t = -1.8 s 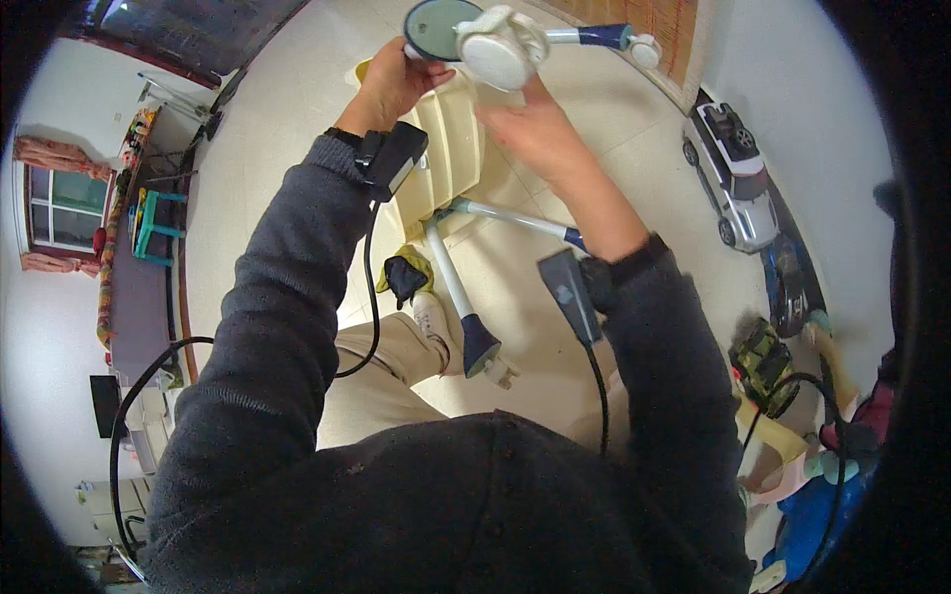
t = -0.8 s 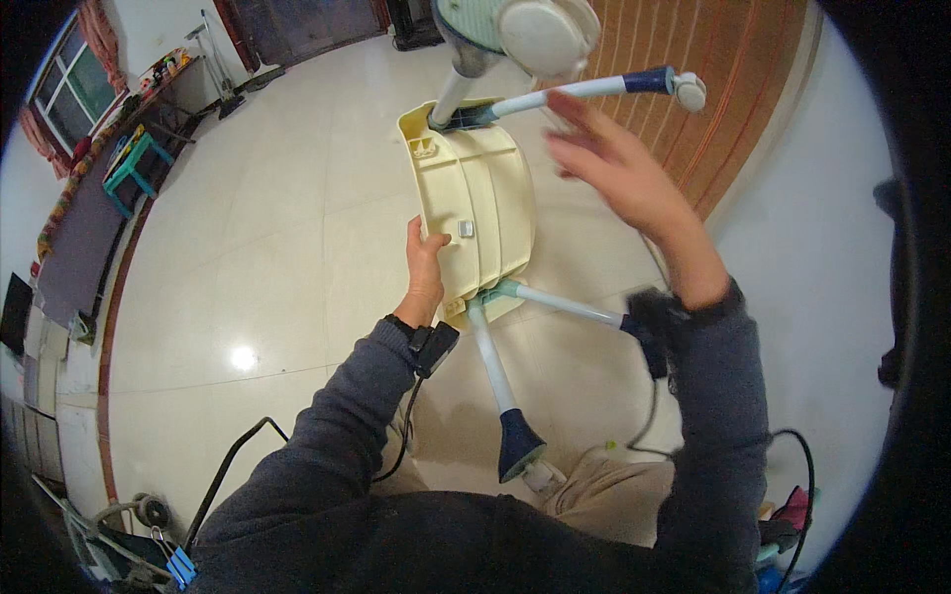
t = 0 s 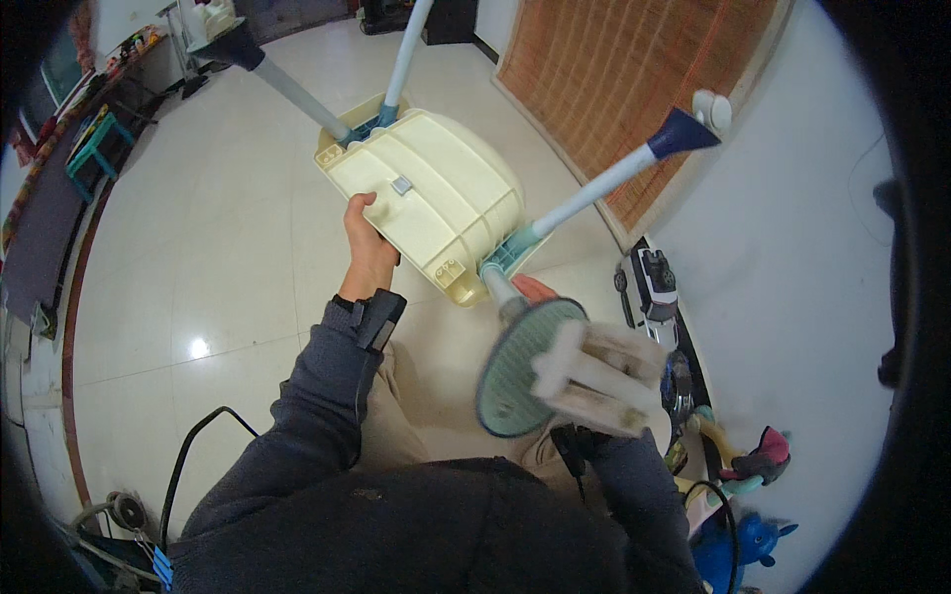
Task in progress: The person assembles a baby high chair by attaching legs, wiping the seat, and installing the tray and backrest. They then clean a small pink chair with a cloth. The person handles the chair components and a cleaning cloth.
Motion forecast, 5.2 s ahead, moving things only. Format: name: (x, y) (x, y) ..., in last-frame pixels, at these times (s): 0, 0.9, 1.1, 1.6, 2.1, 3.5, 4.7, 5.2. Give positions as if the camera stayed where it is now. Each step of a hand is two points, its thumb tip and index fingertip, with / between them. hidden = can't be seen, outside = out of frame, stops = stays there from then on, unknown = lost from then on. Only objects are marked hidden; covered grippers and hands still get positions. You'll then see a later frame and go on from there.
cream baby high chair with blue legs: (428, 193) (440, 242) (440, 230) (449, 226) (492, 206) (488, 246) (503, 284) (503, 289)
left hand: (373, 194)/(384, 182) (390, 210)/(409, 202) (414, 208)/(410, 199) (520, 226)/(466, 201) (608, 282)/(555, 200) (486, 282)/(474, 271) (492, 249)/(469, 250) (488, 246)/(480, 245)
right hand: (517, 343)/(523, 279) (471, 222)/(476, 230) (553, 244)/(554, 251) (695, 250)/(684, 276) (707, 278)/(697, 300) (649, 271)/(643, 285) (653, 216)/(652, 235) (649, 202)/(652, 215)

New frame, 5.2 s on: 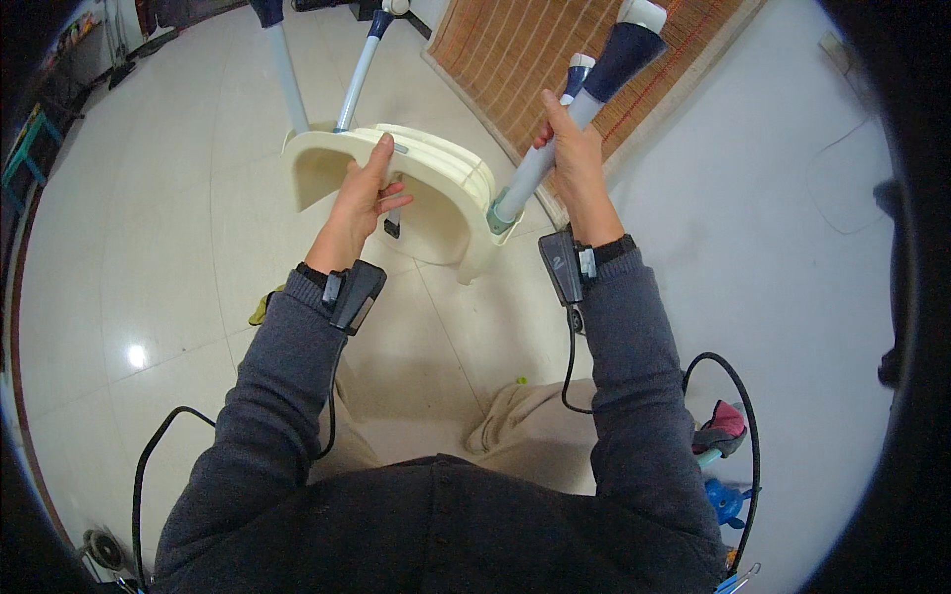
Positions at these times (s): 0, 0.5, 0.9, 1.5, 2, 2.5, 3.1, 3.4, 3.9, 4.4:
left hand: (392, 141)/(388, 151) (389, 137)/(387, 151) (385, 135)/(381, 150) (395, 137)/(378, 154) (394, 142)/(379, 157) (403, 164)/(381, 178) (402, 217)/(395, 223) (402, 219)/(394, 222) (402, 215)/(401, 220) (385, 190)/(397, 207)
right hand: (544, 98)/(550, 115) (543, 91)/(549, 112) (509, 206)/(519, 169) (504, 224)/(517, 191) (506, 225)/(520, 196) (504, 243)/(526, 216) (503, 261)/(524, 218) (499, 260)/(513, 232) (511, 250)/(518, 226) (523, 236)/(529, 217)

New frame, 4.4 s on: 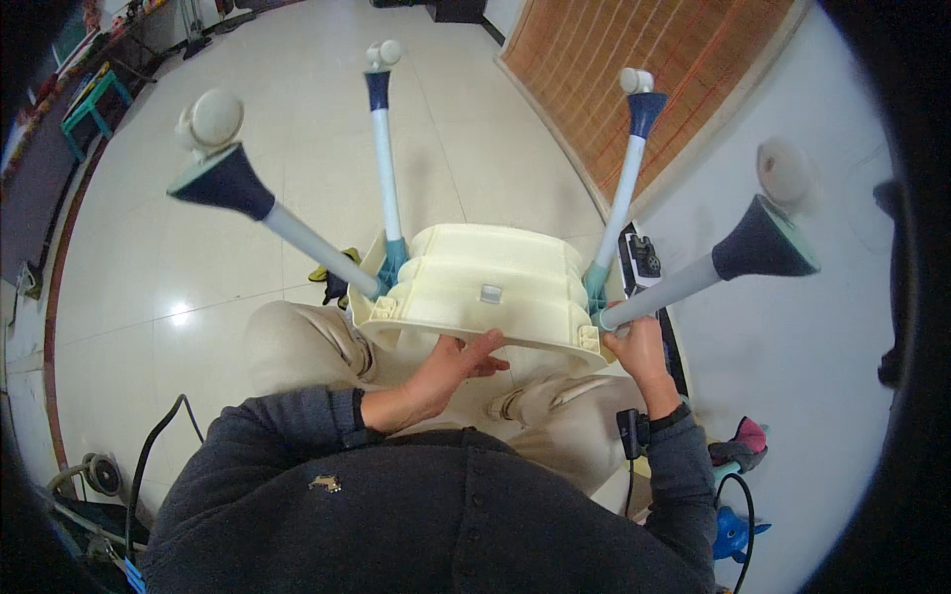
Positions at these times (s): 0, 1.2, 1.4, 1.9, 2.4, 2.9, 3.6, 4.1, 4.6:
cream baby high chair with blue legs: (483, 290) (542, 226) (538, 230) (530, 246) (524, 245) (525, 247) (519, 260) (506, 262) (516, 258)
left hand: (494, 335)/(492, 325) (724, 242)/(702, 241) (731, 230)/(705, 236) (739, 233)/(718, 229) (738, 240)/(714, 237) (740, 237)/(717, 233) (743, 239)/(724, 223) (740, 253)/(720, 233) (703, 287)/(693, 238)
right hand: (608, 331)/(612, 308) (628, 304)/(635, 285) (631, 297)/(641, 287) (623, 300)/(633, 283) (624, 305)/(637, 278) (627, 303)/(644, 273) (623, 309)/(635, 269) (623, 310)/(633, 286) (629, 312)/(642, 263)

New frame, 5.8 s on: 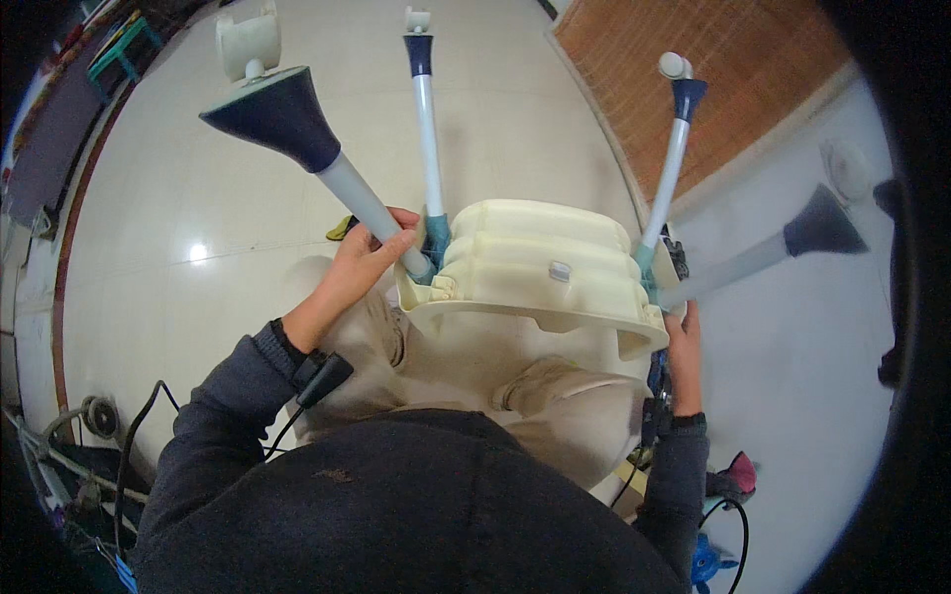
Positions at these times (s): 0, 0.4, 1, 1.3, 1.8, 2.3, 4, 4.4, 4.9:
cream baby high chair with blue legs: (535, 267) (542, 275) (597, 273) (691, 232) (597, 159) (553, 161) (564, 231) (564, 222) (554, 226)
left hand: (410, 233)/(412, 221) (432, 231)/(433, 227) (449, 297)/(430, 282) (604, 310)/(597, 243) (573, 273)/(565, 240) (542, 267)/(542, 250) (456, 209)/(442, 181) (456, 214)/(439, 178) (417, 200)/(404, 151)
right hand: (668, 314)/(683, 287) (649, 352)/(623, 347) (637, 234)/(644, 219) (618, 238)/(654, 211) (510, 232)/(514, 184) (637, 206)/(676, 191) (606, 324)/(627, 319) (603, 326)/(629, 322) (674, 421)/(683, 409)

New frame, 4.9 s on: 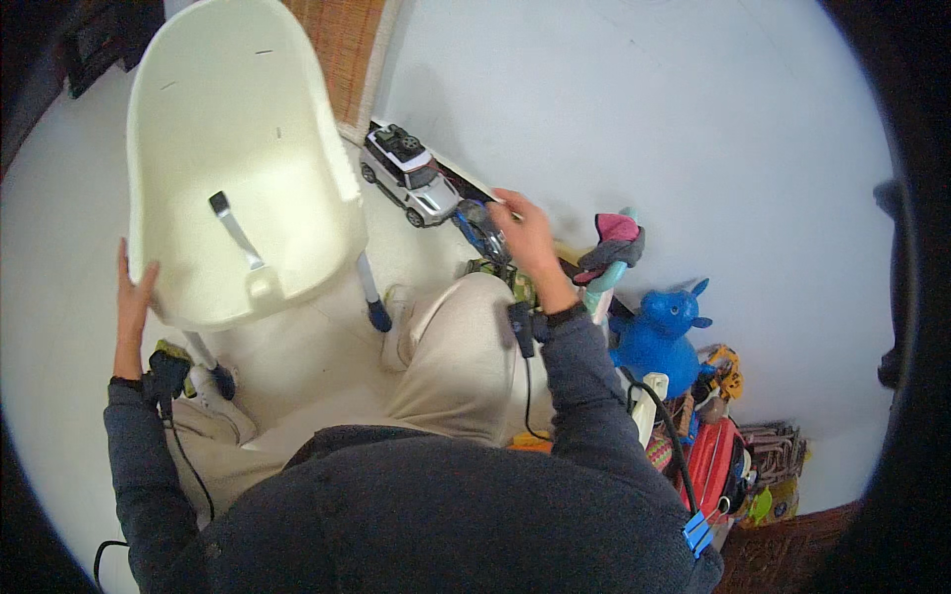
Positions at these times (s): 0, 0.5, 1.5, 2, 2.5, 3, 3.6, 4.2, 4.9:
cream baby high chair with blue legs: (241, 186) (241, 186) (243, 171) (239, 150) (240, 157) (241, 153) (252, 154) (241, 137) (254, 151)
gray and pink cleaning cloth: (614, 245) (634, 254) (287, 140) (273, 201) (276, 204) (219, 231) outside (153, 133) (361, 116)
left hand: (153, 263)/(126, 241) (169, 241)/(142, 214) (177, 264)/(134, 224) (176, 268)/(135, 232) (175, 274)/(138, 234) (180, 276)/(138, 236) (191, 275)/(144, 229) (192, 278)/(148, 235) (177, 269)/(137, 229)
right hand: (497, 211)/(500, 196) (670, 233)/(674, 232) (294, 58)/(318, 60) (280, 226)/(279, 189) (288, 226)/(281, 194) (233, 253)/(224, 228) outside (130, 135)/(133, 109) (345, 119)/(386, 96)

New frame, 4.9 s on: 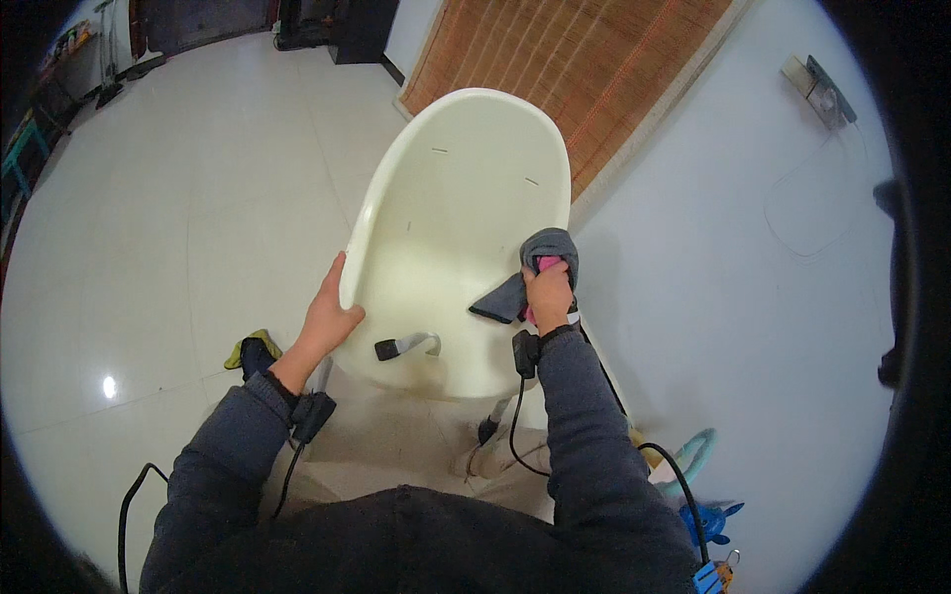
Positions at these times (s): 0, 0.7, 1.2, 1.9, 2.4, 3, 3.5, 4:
cream baby high chair with blue legs: (453, 260) (451, 264) (448, 251) (446, 266) (441, 266) (443, 283) stops
gray and pink cleaning cloth: (535, 275) (525, 373) (450, 277) (404, 411) (437, 350) (684, 419) (680, 454) (680, 454)
left hand: (356, 308)/(338, 253) (356, 307)/(338, 254) (355, 310)/(336, 258) (351, 301)/(332, 250) (344, 299)/(326, 250) (341, 274)/(356, 242) (380, 316)/(409, 305) (380, 332)/(405, 326)
right hand: (523, 272)/(560, 270) (529, 380)/(557, 355) (421, 298)/(443, 278) (419, 411)/(415, 398) (457, 382)/(458, 366) (736, 428)/(737, 426) outside outside

